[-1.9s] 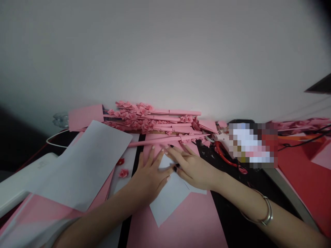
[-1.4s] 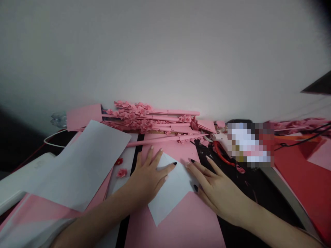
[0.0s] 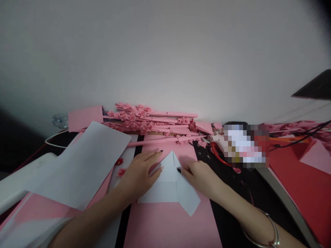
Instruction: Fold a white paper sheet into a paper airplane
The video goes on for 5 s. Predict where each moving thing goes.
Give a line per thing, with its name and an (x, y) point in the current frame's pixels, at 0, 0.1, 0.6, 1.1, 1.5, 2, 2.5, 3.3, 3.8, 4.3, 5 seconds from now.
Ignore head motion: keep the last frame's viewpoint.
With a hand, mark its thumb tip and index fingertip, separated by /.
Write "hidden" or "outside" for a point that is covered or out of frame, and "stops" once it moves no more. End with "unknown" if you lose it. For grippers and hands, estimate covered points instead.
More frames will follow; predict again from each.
left hand: (160, 166)/(163, 152) (160, 167)/(162, 154) (161, 171)/(166, 163) (158, 173)/(171, 166) (159, 175)/(178, 167) (154, 185)/(173, 174) (167, 197)/(180, 177) (167, 190)/(179, 177) (169, 191)/(179, 175) (170, 189)/(179, 170) (166, 176)/(177, 156)
right hand: (182, 167)/(188, 177) (184, 171)/(189, 181) (181, 174)/(171, 159) (181, 174)/(176, 157) (180, 173)/(176, 155) (180, 173)/(174, 153) (179, 171)/(175, 155) (181, 171)/(177, 153) (180, 171)/(175, 153) stops

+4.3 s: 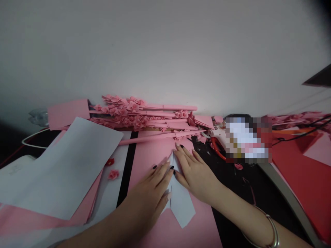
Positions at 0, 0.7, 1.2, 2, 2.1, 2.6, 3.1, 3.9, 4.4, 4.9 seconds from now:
left hand: (167, 192)/(177, 170) (162, 178)/(175, 155) (159, 181)/(175, 156) (160, 182)/(174, 157) (160, 182)/(174, 157) (161, 183)/(175, 157) (161, 182)/(175, 158) (166, 183)/(176, 168) (156, 192)/(176, 176) (158, 191)/(176, 178)

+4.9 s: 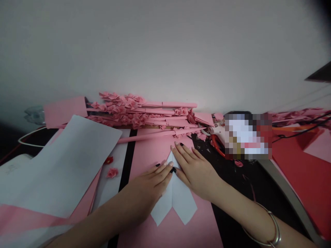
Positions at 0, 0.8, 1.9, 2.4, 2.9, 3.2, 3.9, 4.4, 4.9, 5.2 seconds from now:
folded white paper sheet: (173, 188) (173, 188) (173, 189) (173, 190) (171, 188) (172, 188) (170, 197) (170, 200) (168, 212) (177, 188)
left hand: (158, 189)/(176, 176) (152, 191)/(175, 176) (171, 179)/(172, 163) (170, 180)/(174, 165) (159, 213)/(164, 191) (158, 224)/(162, 204) (167, 171)/(162, 174) (168, 170)/(168, 161) (169, 156)/(158, 168) (158, 148)/(152, 162)
right hand: (179, 167)/(173, 148) (178, 167)/(172, 149) (175, 166)/(170, 149) (176, 165)/(171, 148) (178, 165)/(171, 148) (178, 166)/(173, 147) (181, 169)/(182, 172) (178, 172)/(180, 172) (169, 184)/(175, 188) (178, 171)/(191, 177)

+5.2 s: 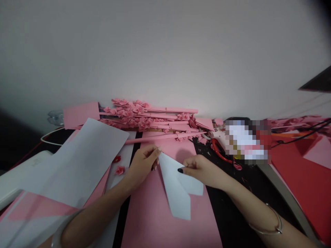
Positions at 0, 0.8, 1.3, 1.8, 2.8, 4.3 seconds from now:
folded white paper sheet: (178, 185) (190, 178) (183, 174) (177, 170) (184, 174) (178, 174)
left hand: (162, 149)/(157, 161) (165, 158)/(159, 171) (160, 160)/(165, 163) (169, 185)/(173, 169) (171, 186)/(170, 169) (167, 187)/(171, 171)
right hand: (179, 170)/(191, 176) (183, 169)/(189, 167) (186, 159)/(178, 149) (181, 168)/(173, 153) (178, 163)/(176, 160) (176, 168)/(168, 160)

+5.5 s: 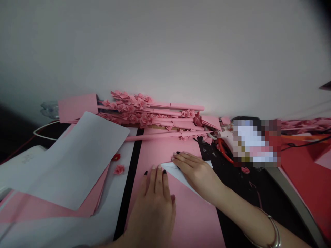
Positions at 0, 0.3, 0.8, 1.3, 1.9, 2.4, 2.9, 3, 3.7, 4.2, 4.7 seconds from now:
folded white paper sheet: (183, 176) (183, 177) (183, 178) (184, 178) (182, 178) (176, 173) stops
left hand: (170, 192)/(166, 172) (169, 192)/(166, 172) (171, 193)/(166, 172) (172, 191)/(171, 172) (170, 190)/(173, 172) (162, 170)/(169, 164) (162, 163)/(166, 167) (164, 163)/(166, 167) (154, 169)/(163, 168) (156, 165)/(164, 163) (157, 161)/(162, 166)
right hand: (181, 168)/(172, 160) (181, 167)/(172, 160) (182, 168)/(172, 160) (181, 168)/(172, 160) (181, 172)/(173, 163) (181, 176)/(172, 164) stops

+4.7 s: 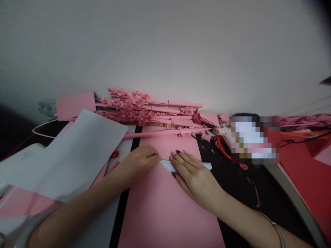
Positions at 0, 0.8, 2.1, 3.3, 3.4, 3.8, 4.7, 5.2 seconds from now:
folded white paper sheet: (172, 169) (172, 169) (171, 169) (180, 173) (181, 173) (181, 174) (194, 179) (193, 180)
left hand: (155, 158)/(160, 163) (159, 155)/(163, 161) (144, 167)/(165, 161) (149, 174)/(168, 162) (150, 174)/(168, 162) (162, 177)/(176, 165) (150, 179)/(170, 164) (158, 178)/(172, 164)
right hand: (178, 172)/(170, 159) (178, 169)/(170, 158) (179, 174)/(171, 162) (183, 178)/(181, 159) (185, 179)/(183, 160) (184, 178)/(181, 161) (204, 184)/(203, 166) (190, 168)/(191, 165)

